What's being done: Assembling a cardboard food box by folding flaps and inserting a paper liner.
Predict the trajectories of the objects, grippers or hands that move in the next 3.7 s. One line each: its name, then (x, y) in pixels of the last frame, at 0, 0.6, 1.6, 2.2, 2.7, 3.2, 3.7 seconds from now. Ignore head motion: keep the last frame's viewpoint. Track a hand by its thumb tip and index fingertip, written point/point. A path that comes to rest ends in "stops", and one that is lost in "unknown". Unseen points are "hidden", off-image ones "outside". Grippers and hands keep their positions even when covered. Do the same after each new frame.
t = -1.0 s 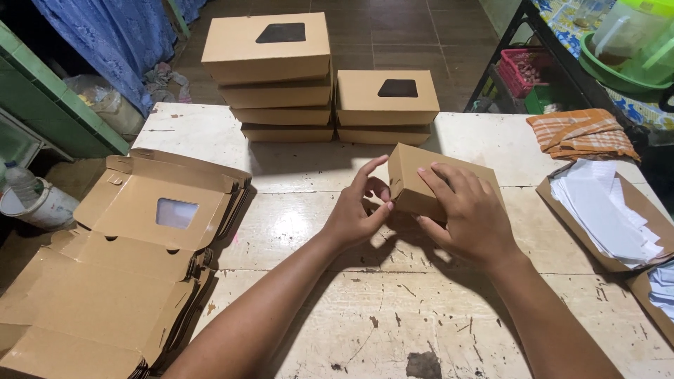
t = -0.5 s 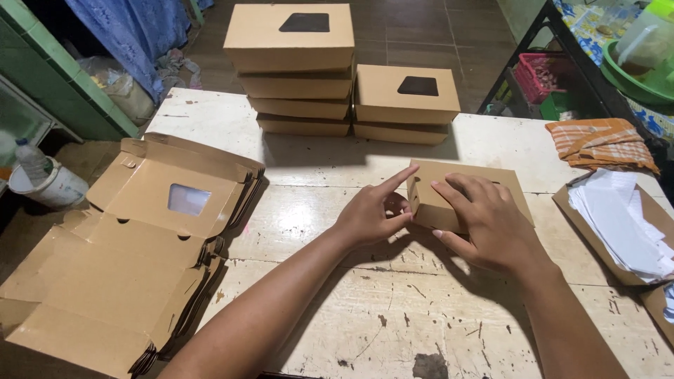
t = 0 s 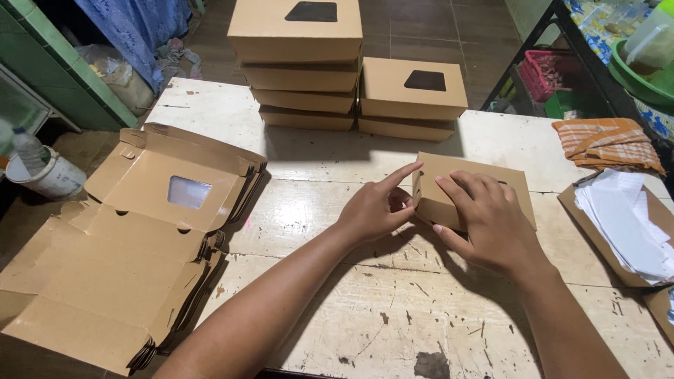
brown cardboard food box with window: (472, 195) (472, 194) (453, 192) (432, 211) (443, 196) (430, 209) (445, 54)
left hand: (410, 213)/(420, 161) (406, 213)/(422, 165) (408, 194)/(409, 147) (392, 202)/(395, 179) (401, 197)/(401, 146) (383, 182)/(400, 162) (384, 175)/(400, 163)
right hand: (437, 231)/(438, 184) (427, 225)/(435, 181) (473, 181)/(493, 154) (473, 193)/(478, 181) (493, 186)/(496, 165) (423, 260)/(428, 182) (449, 116)/(454, 0)

